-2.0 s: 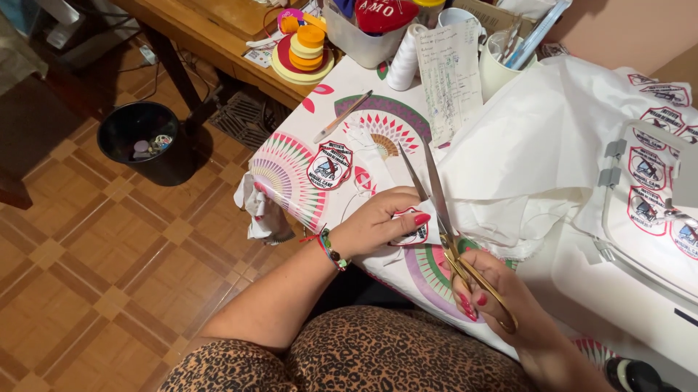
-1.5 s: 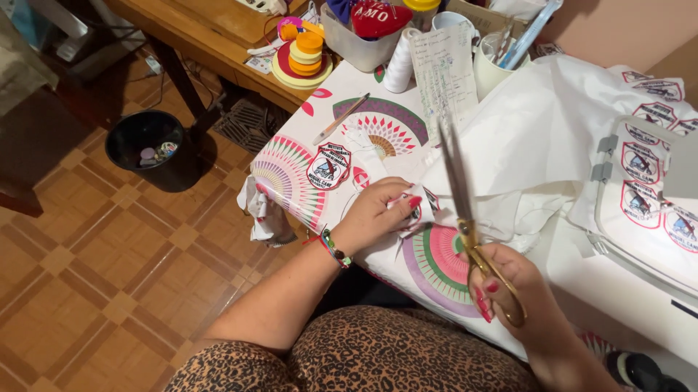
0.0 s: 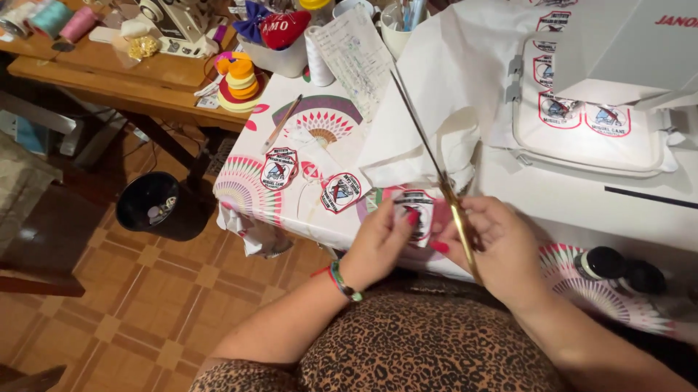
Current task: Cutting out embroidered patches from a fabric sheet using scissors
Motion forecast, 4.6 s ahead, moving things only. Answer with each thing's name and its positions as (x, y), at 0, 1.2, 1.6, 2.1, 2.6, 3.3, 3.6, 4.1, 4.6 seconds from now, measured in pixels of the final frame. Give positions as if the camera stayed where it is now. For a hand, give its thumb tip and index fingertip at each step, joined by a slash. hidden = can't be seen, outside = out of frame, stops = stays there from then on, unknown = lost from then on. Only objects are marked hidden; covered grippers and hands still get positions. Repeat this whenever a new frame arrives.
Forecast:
gold-handled scissors: (447, 187) (445, 249) (446, 249) (447, 249) (444, 246) (441, 242) (441, 243) (443, 245) (455, 255)
red-bordered embroidered patch: (413, 217) (394, 227) (394, 227) (395, 224) (397, 222) (401, 219) (402, 218) (411, 226) (424, 239)
left hand: (408, 218)/(417, 206) (405, 220)/(411, 221) (407, 221)/(413, 221) (407, 220)/(413, 217) (410, 220)/(415, 216) (414, 218)/(414, 206) (412, 215)/(413, 204) (420, 221)/(422, 222) (436, 231)/(434, 232)
right hand: (441, 250)/(456, 208) (462, 300)/(460, 276) (464, 300)/(461, 278) (467, 299)/(464, 276) (464, 291)/(458, 273) (449, 291)/(455, 278) (449, 292)/(451, 276) (447, 295)/(451, 276) (457, 301)/(457, 284)

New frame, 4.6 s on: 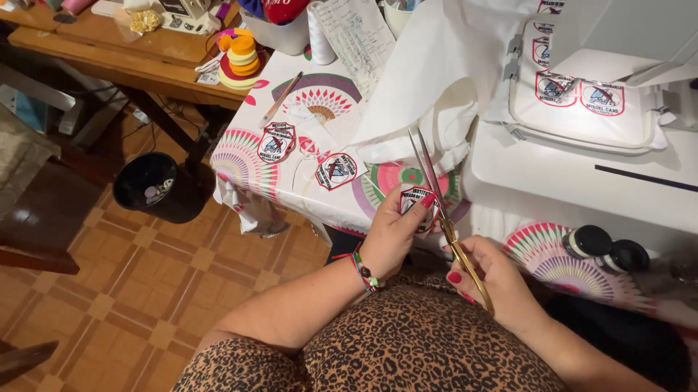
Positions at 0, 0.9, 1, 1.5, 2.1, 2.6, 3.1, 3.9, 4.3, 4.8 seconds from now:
gold-handled scissors: (447, 228) (465, 247) (462, 255) (460, 249) (455, 251) (451, 253) (449, 248) (446, 238) stops
red-bordered embroidered patch: (418, 207) (407, 229) (405, 235) (406, 230) (402, 222) (400, 223) (401, 220) (409, 220) stops
left hand: (429, 199)/(428, 200) (421, 238)/(421, 227) (422, 243)/(423, 233) (410, 221)/(409, 205) (428, 219)/(421, 213) (426, 224)/(419, 220) (426, 219)/(420, 216) (426, 215)/(424, 213) (424, 216)/(426, 214) (423, 213)/(422, 208)
right hand: (447, 271)/(449, 256) (481, 297)/(479, 267) (478, 306)/(478, 272) (473, 298)/(473, 271) (467, 295)/(465, 277) (460, 296)/(460, 280) (459, 296)/(459, 278) (451, 287)/(449, 271) (451, 283)/(448, 268) (449, 282)/(448, 265)

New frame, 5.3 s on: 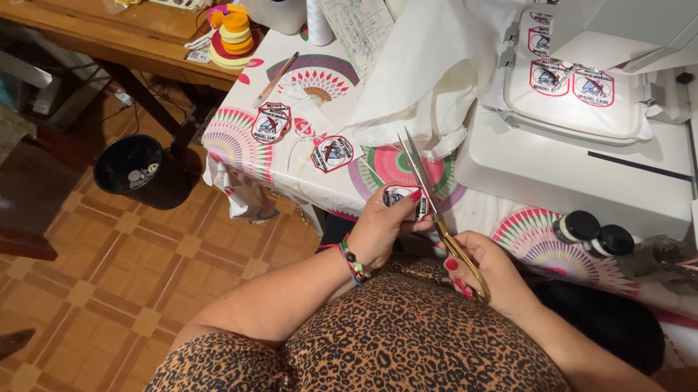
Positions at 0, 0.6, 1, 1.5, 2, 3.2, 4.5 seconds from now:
gold-handled scissors: (438, 220) (485, 219) (485, 221) (490, 214) (497, 199) (461, 225) (453, 221)
red-bordered embroidered patch: (405, 203) (450, 250) (453, 259) (458, 249) (464, 233) (417, 204) (421, 202)
white fabric sheet: (423, 76) (423, 76) (423, 76) (416, 81) (408, 79) stops
left hand: (418, 192)/(415, 191) (431, 245)/(432, 232) (440, 241)/(446, 193) (383, 161)/(359, 126) (420, 182)/(399, 161) (424, 197)/(429, 186) (432, 196)/(434, 198)
right hand: (442, 255)/(441, 251) (470, 271)/(484, 234) (477, 273)/(492, 238) (481, 266)/(497, 234) (482, 245)/(504, 215) (463, 269)/(463, 250) (453, 271)/(449, 244)

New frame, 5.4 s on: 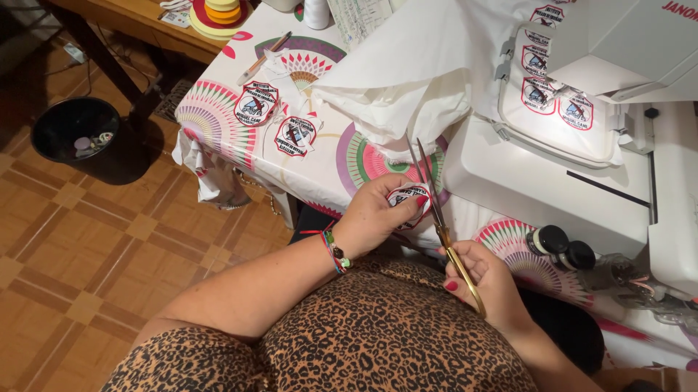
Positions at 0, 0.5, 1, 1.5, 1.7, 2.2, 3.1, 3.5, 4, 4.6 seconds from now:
red-bordered embroidered patch: (409, 204) (408, 203) (402, 201) (412, 216) (411, 216) (400, 218) (401, 220) (402, 213) (400, 198) (408, 202)
left hand: (423, 199)/(419, 204) (422, 201)/(424, 202) (417, 190)/(418, 192) (426, 204)/(426, 206) (425, 206)/(426, 205) (421, 212)/(418, 218) (422, 216)/(415, 223) (418, 213)/(416, 201) (414, 197)/(413, 180) (420, 197)/(420, 191)
right hand: (441, 279)/(439, 255) (443, 285)/(441, 259) (445, 288)/(444, 262) (447, 282)/(438, 257) (448, 286)/(441, 260) (445, 293)/(447, 266) (444, 295)/(449, 267) (447, 289)/(447, 266) (441, 279)/(440, 259) (437, 269)/(437, 254)

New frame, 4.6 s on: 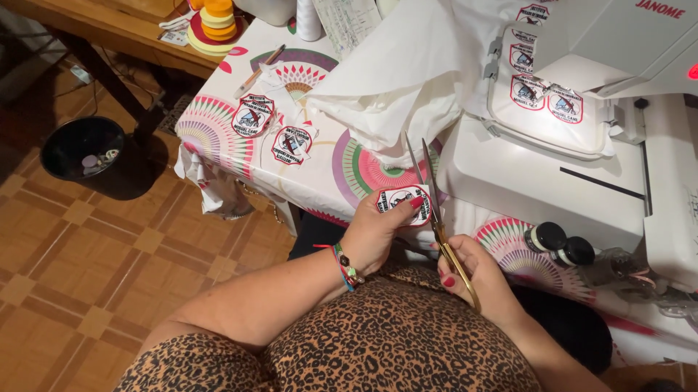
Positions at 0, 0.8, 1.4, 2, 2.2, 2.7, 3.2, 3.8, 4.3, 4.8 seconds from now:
gold-handled scissors: (437, 226) (439, 236) (438, 233) (437, 234) stops
left hand: (415, 200)/(415, 194) (414, 201)/(413, 193) (418, 201)/(420, 199) (419, 205)/(414, 202) (418, 205)/(414, 202) (416, 208)/(417, 207) (415, 210)/(413, 205) (416, 215)/(415, 209) (415, 210)/(411, 213) (410, 205)/(404, 211)
right hand: (436, 270)/(435, 255) (440, 277)/(436, 258) (437, 271)/(433, 258) (437, 275)/(432, 258) (438, 274)/(432, 258) (441, 284)/(437, 262) (443, 290)/(441, 264) (446, 290)/(447, 266) (446, 290)/(441, 267) (445, 285)/(440, 265)

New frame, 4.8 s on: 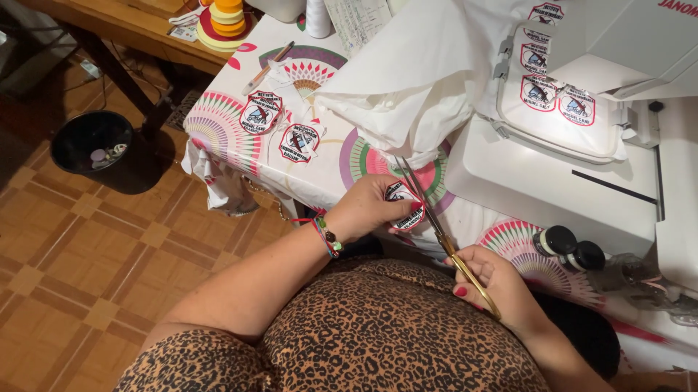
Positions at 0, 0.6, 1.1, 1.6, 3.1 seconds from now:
gold-handled scissors: (444, 240) (445, 233) (459, 217) (490, 216) (470, 222)
red-bordered embroidered patch: (405, 207) (407, 198) (440, 253) (461, 250) (449, 246)
left hand: (417, 204)/(411, 210) (418, 196)/(413, 201) (450, 249)/(444, 240) (367, 215)/(385, 206) (296, 106)/(295, 109)
right hand: (451, 286)/(446, 265) (450, 275)/(446, 259) (447, 263)/(465, 225) (474, 262)/(492, 230) (462, 257)/(477, 225)

